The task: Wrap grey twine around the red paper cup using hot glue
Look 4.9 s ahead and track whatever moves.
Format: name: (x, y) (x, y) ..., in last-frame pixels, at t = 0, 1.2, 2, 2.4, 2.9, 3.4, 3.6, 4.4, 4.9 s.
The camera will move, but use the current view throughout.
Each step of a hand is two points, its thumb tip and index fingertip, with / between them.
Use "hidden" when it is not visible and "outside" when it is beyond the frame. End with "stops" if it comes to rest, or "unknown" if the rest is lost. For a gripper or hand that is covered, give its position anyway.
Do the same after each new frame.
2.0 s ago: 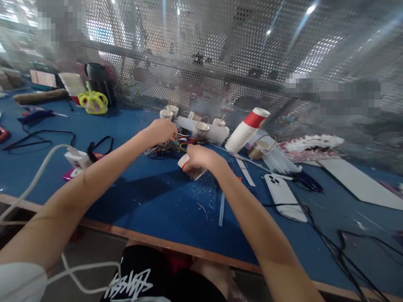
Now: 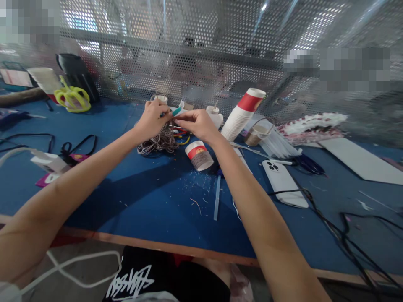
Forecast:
strand of grey twine: hidden hidden hidden (193, 119) (233, 125) (226, 127) (199, 107) hidden hidden
left hand: (171, 111)/(168, 119) (171, 120)/(170, 126) (168, 115)/(170, 122) (172, 122)/(170, 124) (163, 129)/(161, 134) (165, 123)/(162, 133) (172, 121)/(166, 134) (178, 120)/(172, 126) (176, 118)/(169, 122)
right hand: (172, 122)/(172, 122) (188, 110)/(192, 113) (171, 121)/(182, 120) (204, 95)/(204, 98) (256, 89)/(260, 91) (227, 99)/(233, 93) (206, 107)/(207, 102) (176, 147)/(181, 144) (175, 146)/(180, 139)

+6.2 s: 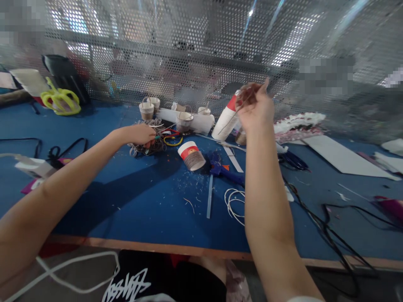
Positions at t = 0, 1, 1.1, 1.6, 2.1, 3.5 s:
strand of grey twine: (222, 128) hidden hidden (187, 124) (194, 121) (194, 123)
left hand: (154, 137)/(148, 146) (156, 121)/(158, 129) (154, 122)/(157, 129) (151, 138)/(151, 144) (164, 125)/(163, 124) (163, 111)/(165, 117)
right hand: (260, 73)/(253, 88) (158, 117)/(174, 121) (156, 117)/(173, 122) (197, 95)/(211, 103) (194, 94)/(210, 99) (198, 118)/(197, 112)

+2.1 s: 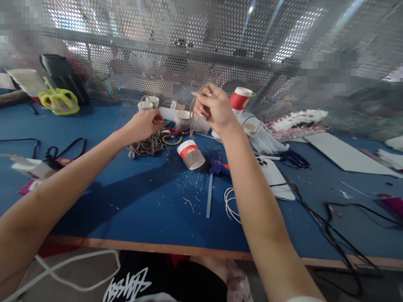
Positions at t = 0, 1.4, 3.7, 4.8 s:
red paper cup partly wrapped in twine: (191, 154) (191, 154) (180, 141) (182, 147)
left hand: (162, 124)/(161, 123) (160, 109)/(162, 116) (177, 147)/(171, 132) (172, 147)/(180, 138)
right hand: (191, 91)/(207, 97) (197, 116)/(195, 110) unknown

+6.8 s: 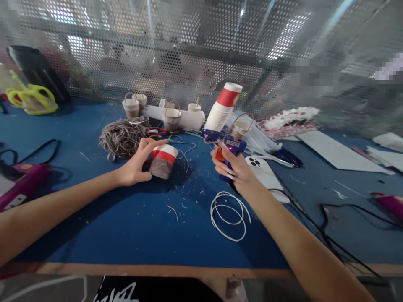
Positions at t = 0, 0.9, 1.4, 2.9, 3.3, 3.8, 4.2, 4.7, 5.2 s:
blue hot glue gun: (225, 146) (215, 157) (210, 162) (205, 168) (205, 167) stops
left hand: (148, 172)/(160, 138) (171, 179)/(163, 144) (165, 177)/(159, 140) (165, 180)/(165, 145) (165, 180)/(166, 144) (166, 181)/(164, 144) (166, 181)/(162, 144) (165, 180)/(160, 142) (164, 174)/(158, 141)
right hand: (220, 146)/(215, 154) (202, 159)/(204, 171) (198, 167)/(203, 178) (193, 178)/(199, 181) (195, 178)/(200, 180) (196, 178)/(200, 179) (196, 177)/(200, 177) (197, 177)/(201, 179) (198, 175)/(205, 182)

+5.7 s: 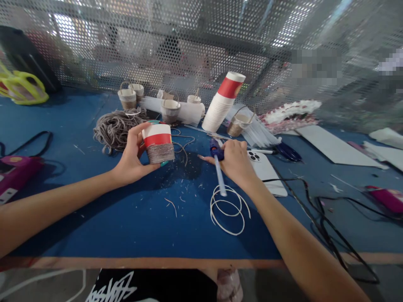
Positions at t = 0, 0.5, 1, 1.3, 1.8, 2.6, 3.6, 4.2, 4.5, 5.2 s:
red paper cup partly wrapped in twine: (159, 143) (160, 143) (159, 141) (160, 143) (160, 142) (158, 142) (159, 143) (169, 161) stops
blue hot glue gun: (217, 151) (211, 161) stops
strand of grey twine: (184, 147) (184, 147) (183, 150) (183, 147) (183, 153) (181, 158) (183, 151) (189, 149) (187, 151) (180, 149)
left hand: (163, 164)/(151, 127) (163, 164)/(150, 126) (164, 162)/(150, 125) (164, 163)/(150, 125) (164, 164)/(152, 126) (164, 164)/(150, 125) (164, 165)/(150, 126) (168, 179)/(170, 140) (169, 179)/(172, 144) (169, 179)/(164, 137)
right hand: (201, 156)/(216, 153) (206, 153)/(205, 145) (192, 158)/(187, 153) (192, 151)/(186, 145) (190, 160)/(181, 154) (188, 166)/(183, 158) (182, 146)/(187, 149) (192, 134)/(198, 139) (184, 141)/(189, 138) (178, 145)/(179, 139)

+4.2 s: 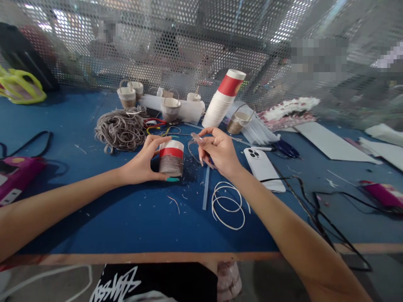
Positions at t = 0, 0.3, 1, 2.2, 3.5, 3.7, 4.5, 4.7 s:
strand of grey twine: (191, 148) (189, 150) (182, 148) (183, 152) (182, 151) (182, 151) (183, 148) (189, 145)
left hand: (171, 178)/(172, 139) (172, 177)/(173, 143) (171, 177)/(166, 136) (169, 171)/(175, 150) (168, 170)/(174, 147) (168, 170)/(176, 147) (167, 171)/(172, 146) (169, 174)/(158, 139)
right hand: (194, 133)/(199, 137) (186, 140)/(190, 137) (180, 144)/(181, 138) (182, 148)/(181, 139) (181, 152)/(182, 144) (183, 152)/(182, 146) (185, 156)/(181, 145) (193, 152)/(189, 144)

